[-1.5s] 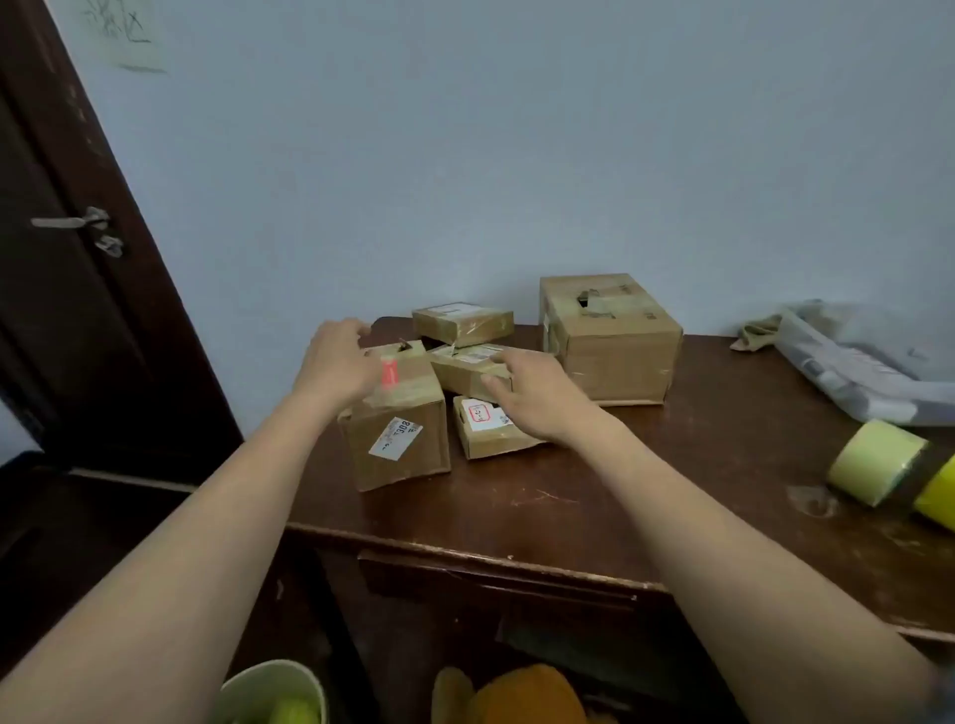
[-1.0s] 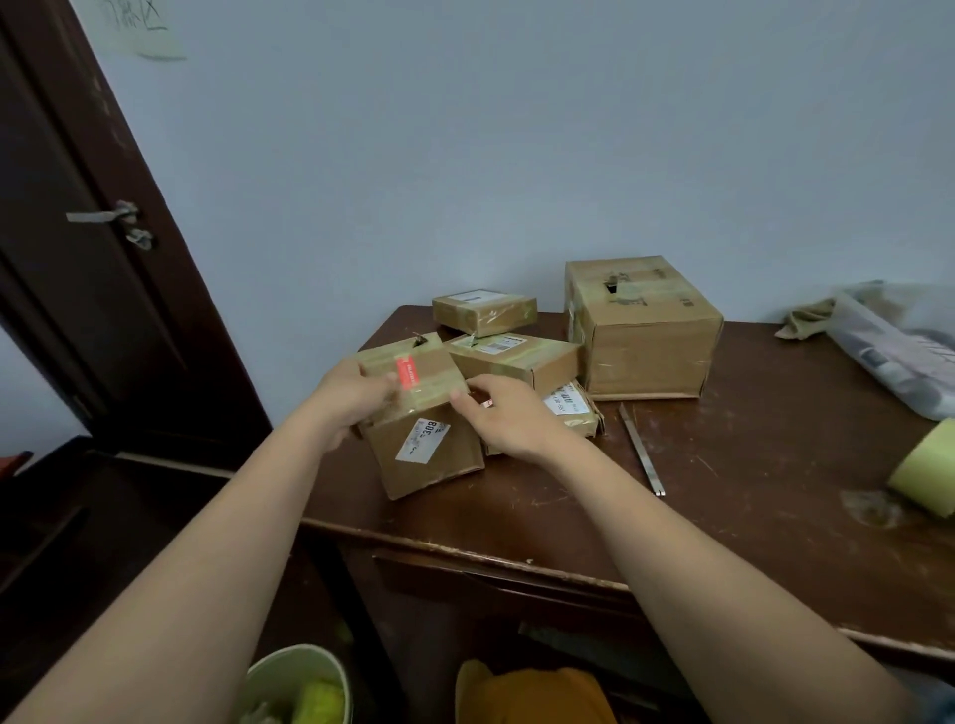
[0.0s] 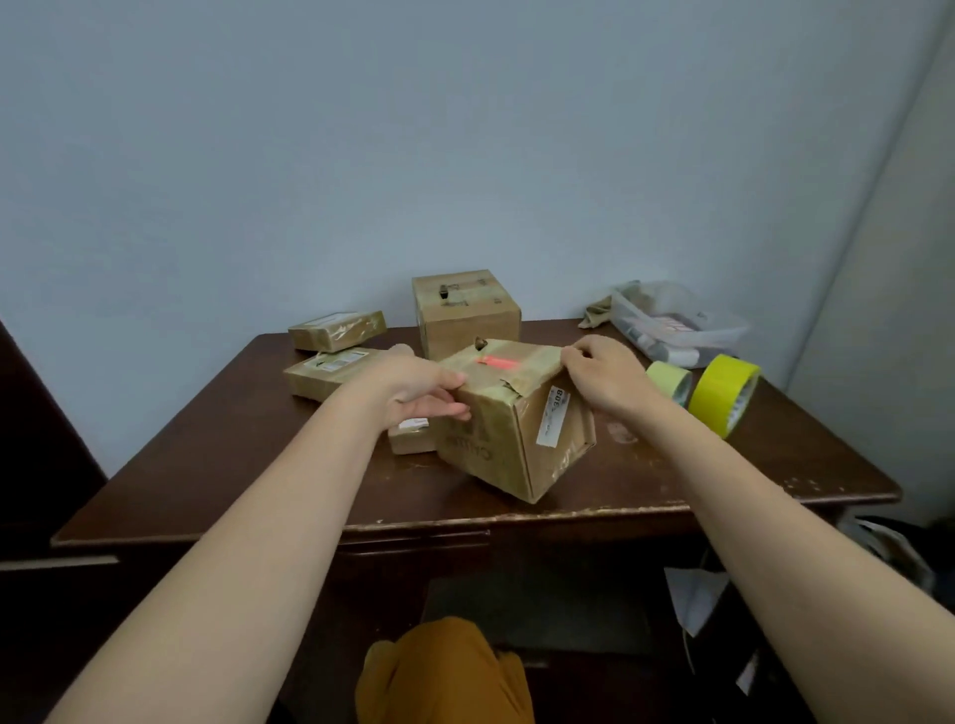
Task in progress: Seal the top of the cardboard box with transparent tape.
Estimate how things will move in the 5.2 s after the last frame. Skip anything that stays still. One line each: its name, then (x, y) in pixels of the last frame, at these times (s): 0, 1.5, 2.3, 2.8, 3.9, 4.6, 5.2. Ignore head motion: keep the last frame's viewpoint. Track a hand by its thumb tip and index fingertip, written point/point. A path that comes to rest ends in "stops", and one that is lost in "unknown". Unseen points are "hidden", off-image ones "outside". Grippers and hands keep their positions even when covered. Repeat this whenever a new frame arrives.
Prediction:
cardboard box with red stickers: (512, 417) (517, 417) (517, 417) (517, 417) (537, 419) (527, 422) (529, 422)
pale yellowish roll of transparent tape: (668, 385) (668, 385) (646, 392) (686, 328) (654, 361) (661, 364) (636, 361)
left hand: (464, 387)/(446, 388) (633, 452)/(637, 437) (626, 442)/(634, 425) (619, 467)/(644, 463) (536, 421)/(513, 392) (482, 408)/(493, 383) (484, 406)/(498, 382)
right hand: (566, 347)/(569, 372) (670, 444)/(673, 418) (638, 421)/(636, 430) (659, 353)/(651, 368) (625, 360)/(617, 357) (620, 369)/(620, 355) (593, 375)/(594, 362)

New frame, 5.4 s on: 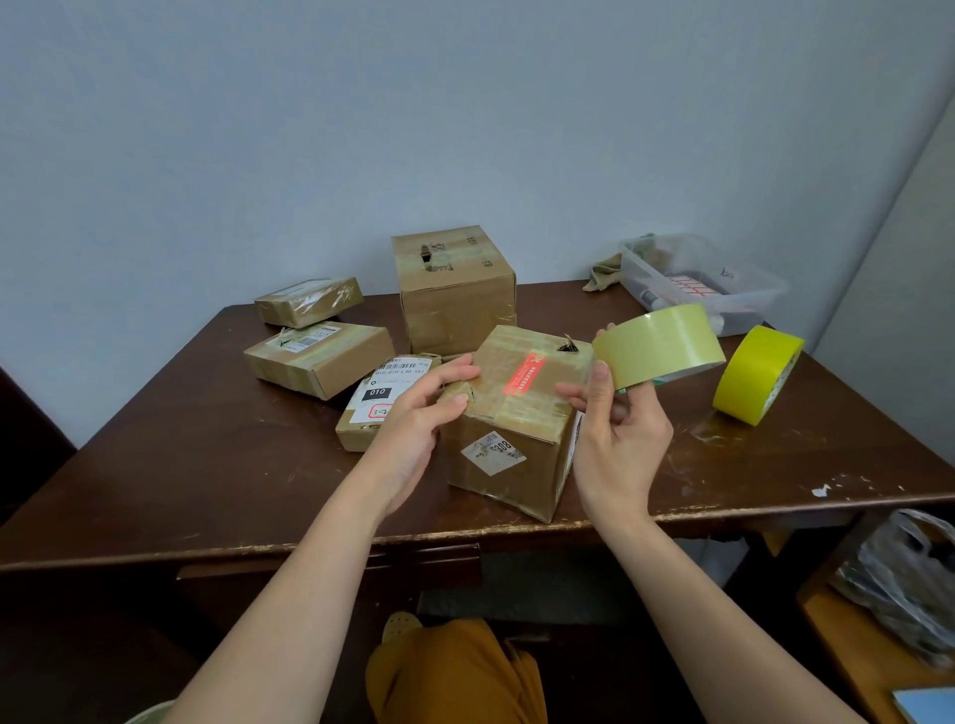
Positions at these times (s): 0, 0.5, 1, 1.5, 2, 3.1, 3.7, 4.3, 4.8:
cardboard box with red stickers: (519, 421) (522, 421) (527, 424) (543, 431) stops
pale yellowish roll of transparent tape: (658, 346) (663, 347) (668, 343) (685, 328) (639, 305) (594, 326) (678, 329) (666, 354) (653, 362)
left hand: (466, 397)/(485, 369) (472, 394)/(490, 377) (480, 397)/(493, 382) (513, 432)/(507, 388) (507, 409)/(490, 359) (498, 374)/(513, 385) (486, 376)/(493, 380) (469, 396)/(478, 397) (463, 405)/(457, 399)
right hand: (600, 365)/(601, 352) (610, 364)/(604, 355) (614, 359)/(604, 354) (630, 339)/(627, 320) (625, 304)/(597, 303) (522, 342)/(611, 240) (597, 327)/(686, 273) (596, 340)/(687, 292) (581, 366)/(664, 293)

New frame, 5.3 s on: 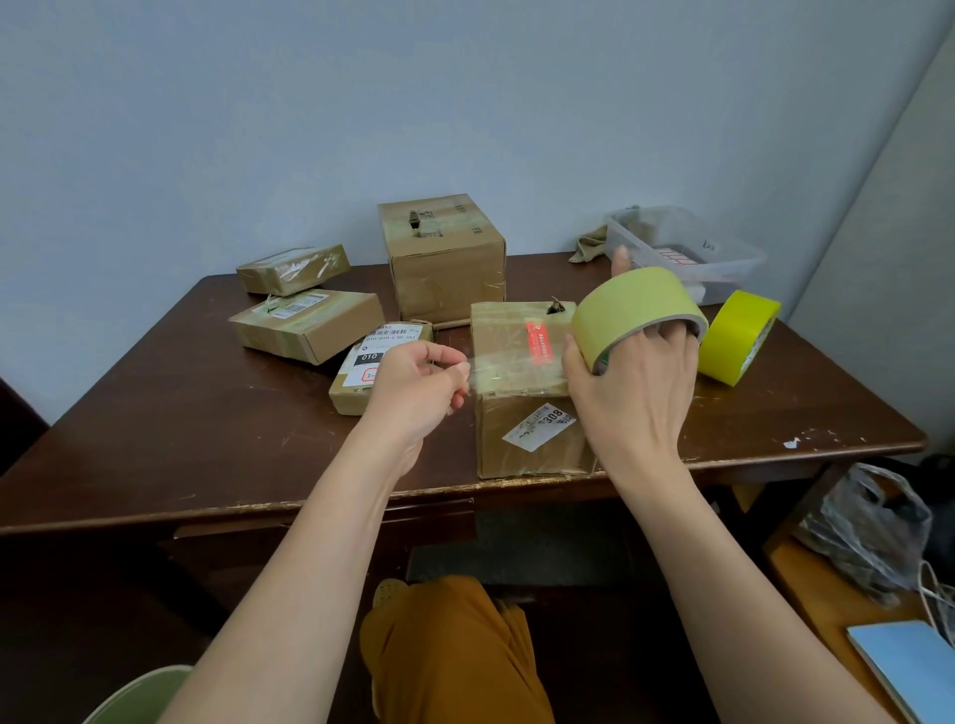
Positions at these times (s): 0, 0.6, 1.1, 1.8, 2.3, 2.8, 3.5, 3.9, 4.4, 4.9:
pale yellowish roll of transparent tape: (639, 318) (625, 322) (624, 318) (618, 317) (617, 315) (639, 307) (675, 350) (644, 389) stops
left hand: (458, 369)/(463, 362) (464, 369)/(472, 365) (455, 393)/(496, 336) (514, 371)/(509, 336) (531, 385)/(516, 328) (521, 381)/(514, 338) (520, 382)/(509, 336) (524, 386)/(509, 332) (533, 397)/(540, 357) (560, 402)/(581, 338)
right hand: (576, 333)/(642, 253) (561, 350)/(605, 271) (556, 344)/(604, 263) (552, 345)/(594, 267) (554, 341)/(597, 257) (568, 296)/(600, 285) (612, 332)/(645, 327) (595, 351)/(605, 338) (596, 346)/(602, 373) (588, 349)/(597, 374)

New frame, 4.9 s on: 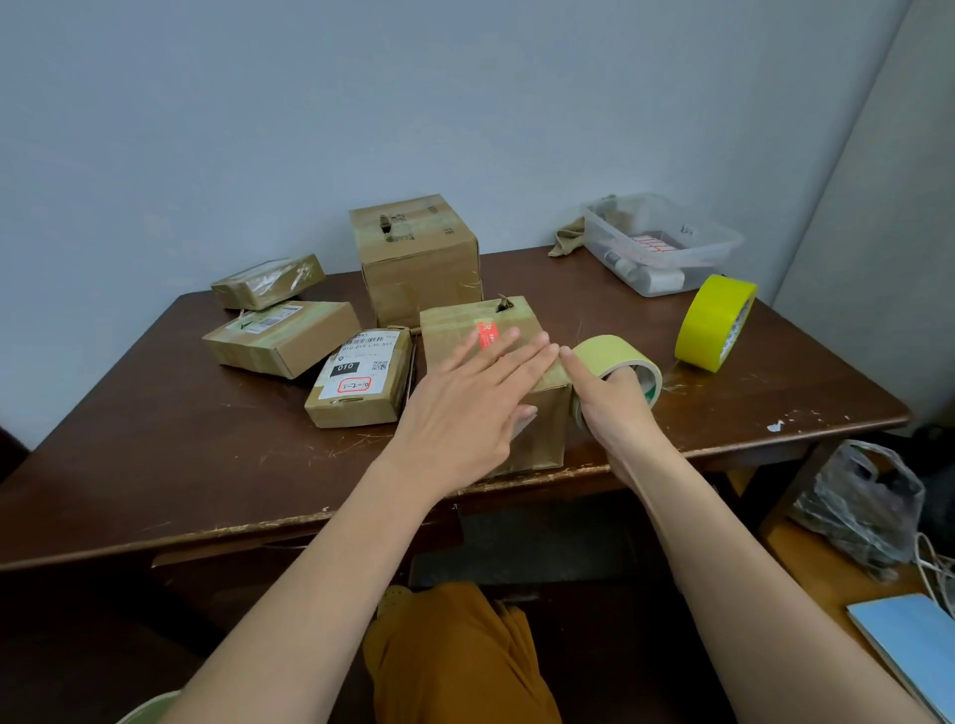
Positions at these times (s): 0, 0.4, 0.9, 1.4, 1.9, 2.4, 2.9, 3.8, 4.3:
cardboard box with red stickers: (498, 387) (464, 374) (448, 385) (483, 389) (495, 392) stops
pale yellowish roll of transparent tape: (615, 379) (577, 347) (521, 303) (522, 311) (617, 297) (621, 331) (615, 353) (614, 350) (616, 361)
left hand: (535, 401)/(551, 335) (484, 388)/(500, 333) (484, 392)/(449, 305) (512, 402)/(467, 341) (505, 418)/(448, 367) (505, 418)/(449, 365) (506, 419)/(448, 362) (526, 429)/(529, 360) (559, 396)/(572, 317)
right hand: (563, 345)/(574, 370) (557, 295)/(530, 292) (474, 266)/(467, 264) (468, 284)/(497, 342) (546, 304)/(573, 315) (558, 328)/(574, 348) (554, 342)/(557, 333) (548, 342)/(538, 332) (598, 303)/(574, 341)

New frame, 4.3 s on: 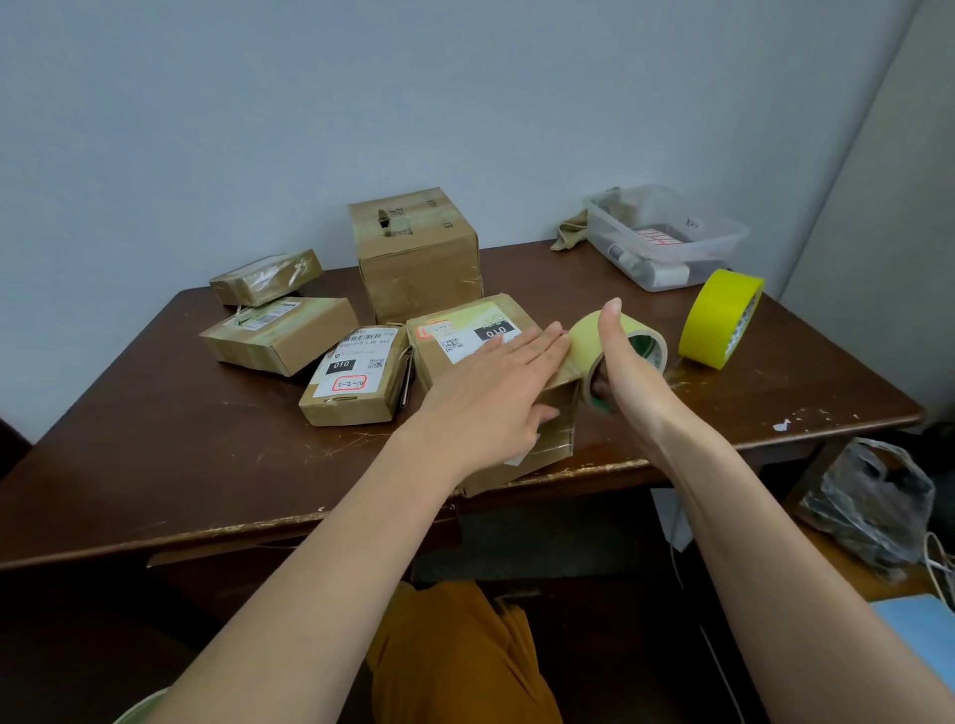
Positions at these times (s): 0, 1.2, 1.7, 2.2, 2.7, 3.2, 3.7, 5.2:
cardboard box with red stickers: (491, 391) (468, 390) (472, 397) (493, 396) (494, 398) (495, 399) (496, 391) (477, 385)
pale yellowish roll of transparent tape: (618, 358) (585, 271) (612, 292) (624, 310) (623, 321) (616, 342) (616, 350) (552, 285)
left hand: (559, 395)/(573, 313) (486, 389)/(456, 327) (483, 412)/(446, 353) (499, 425)/(457, 369) (498, 423)/(456, 369) (500, 424)/(459, 365) (529, 414)/(540, 370) (530, 395)/(492, 305)
right hand: (599, 299)/(575, 337) (513, 262)/(529, 298) (547, 292)/(569, 321) (553, 320)/(580, 336) (552, 333)/(580, 311) (546, 342)/(572, 327) (583, 314)/(567, 331) (510, 244)/(514, 240)

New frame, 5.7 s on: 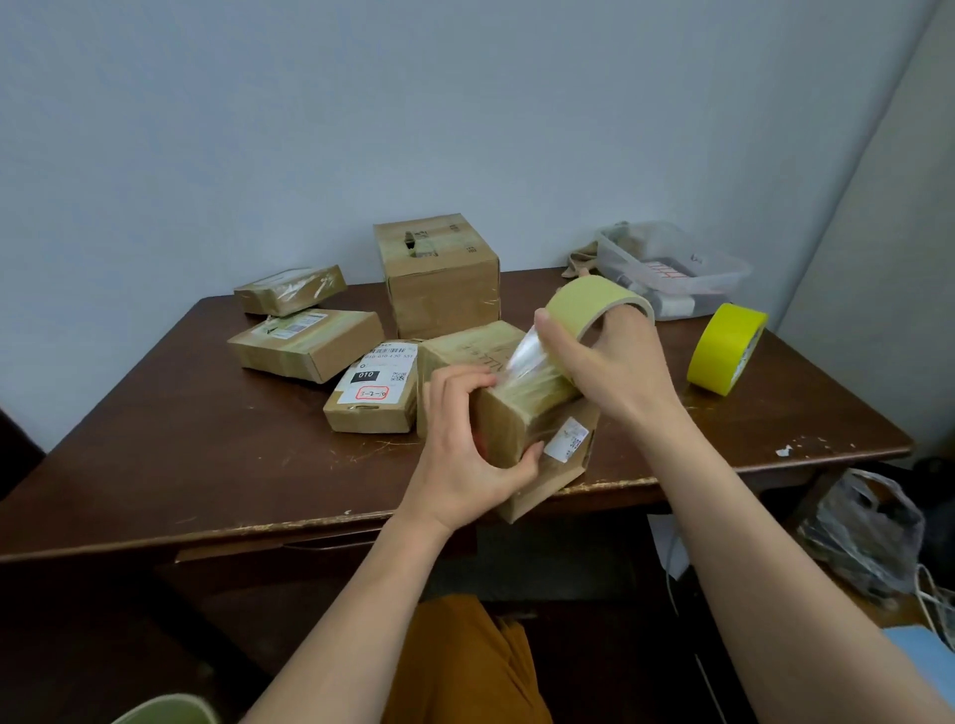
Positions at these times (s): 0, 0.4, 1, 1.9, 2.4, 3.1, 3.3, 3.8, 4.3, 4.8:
cardboard box with red stickers: (510, 415) (509, 415) (508, 415) (522, 410) (515, 412) (505, 410) (506, 408) (507, 407) (513, 400) (601, 389)
pale yellowish roll of transparent tape: (595, 322) (670, 316) (667, 314) (660, 288) (609, 287) (581, 313) (578, 309) (574, 309) (581, 305) (663, 294)
left hand: (537, 445)/(491, 380) (524, 462)/(479, 395) (521, 462)/(476, 394) (568, 445)/(564, 390) (578, 432)/(564, 386) (607, 426)/(570, 371) (577, 435)/(562, 376) (557, 427)/(540, 408) (507, 410)/(441, 351) (559, 421)/(533, 345)
right hand: (543, 310)/(554, 337) (581, 321)/(634, 336) (579, 329)/(638, 312) (591, 282)/(612, 312) (560, 255)/(563, 258) (576, 283)/(563, 292) (592, 290)/(599, 352) (566, 383)/(583, 341) (562, 384)/(589, 328) (670, 357)/(644, 326)

